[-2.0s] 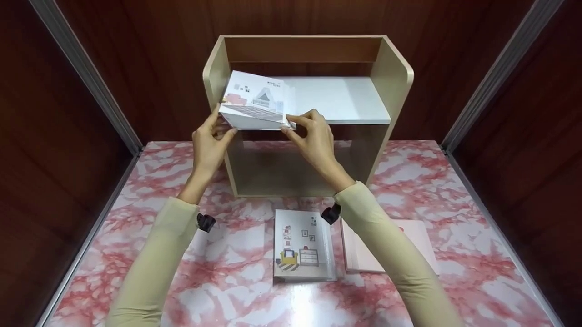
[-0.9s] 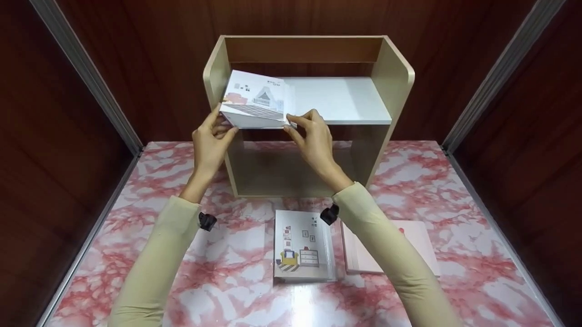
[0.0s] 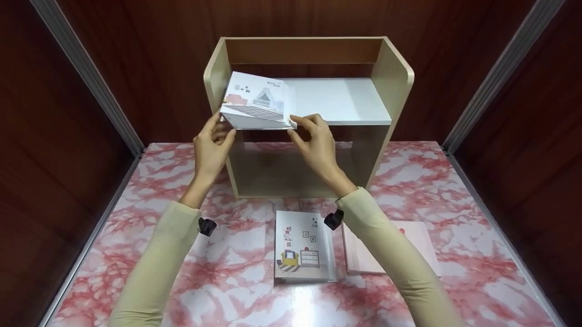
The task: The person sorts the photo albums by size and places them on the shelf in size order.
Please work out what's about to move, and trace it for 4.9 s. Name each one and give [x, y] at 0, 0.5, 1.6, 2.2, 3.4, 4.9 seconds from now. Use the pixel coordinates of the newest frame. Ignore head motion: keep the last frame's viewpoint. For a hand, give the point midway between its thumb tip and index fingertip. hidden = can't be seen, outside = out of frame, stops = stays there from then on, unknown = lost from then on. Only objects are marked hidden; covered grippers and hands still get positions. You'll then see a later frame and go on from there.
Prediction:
left hand: [233, 117] [233, 121] [235, 131] [235, 138] [245, 146] [254, 157]
right hand: [294, 122] [298, 124] [304, 131] [305, 138] [310, 148] [313, 160]

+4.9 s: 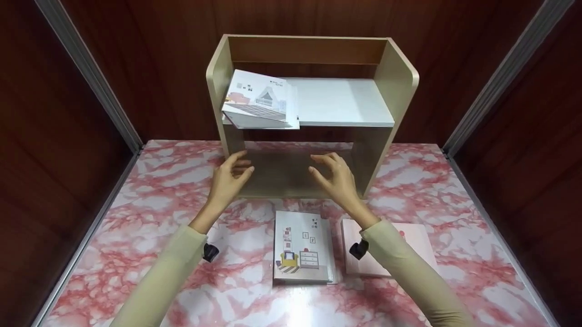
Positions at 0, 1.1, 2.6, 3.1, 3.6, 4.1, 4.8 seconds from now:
left hand: [255, 156] [260, 161] [262, 167] [263, 170] [265, 174] [266, 177] [269, 182]
right hand: [314, 160] [315, 167] [318, 176] [318, 178] [319, 181] [321, 186] [323, 191]

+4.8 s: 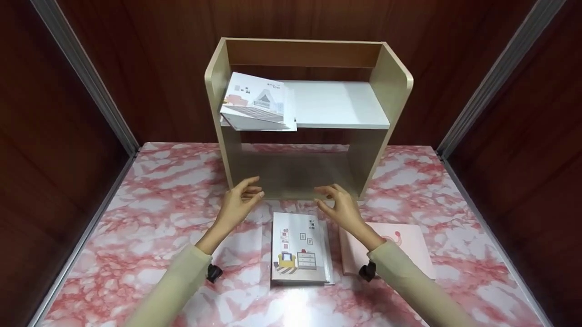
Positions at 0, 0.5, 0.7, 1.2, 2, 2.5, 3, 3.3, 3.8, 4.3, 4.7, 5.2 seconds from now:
left hand: [267, 183] [269, 188] [270, 191] [270, 196] [272, 201] [274, 205] [276, 210] [278, 213] [279, 219] [280, 223] [280, 225] [282, 235]
right hand: [320, 193] [320, 197] [320, 199] [320, 202] [319, 207] [320, 209] [321, 212] [321, 214] [320, 218] stops

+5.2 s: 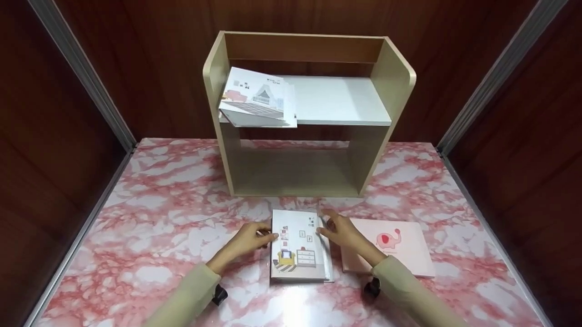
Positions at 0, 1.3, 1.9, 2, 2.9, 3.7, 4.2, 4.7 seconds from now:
white photo album with yellow armchair illustration: [300, 245] [303, 246] [303, 245] [304, 244] [304, 239] [300, 234] [301, 228] [301, 224]
left hand: [281, 232] [285, 237] [285, 237] [285, 236] [288, 228] [282, 219] [281, 215] [281, 209]

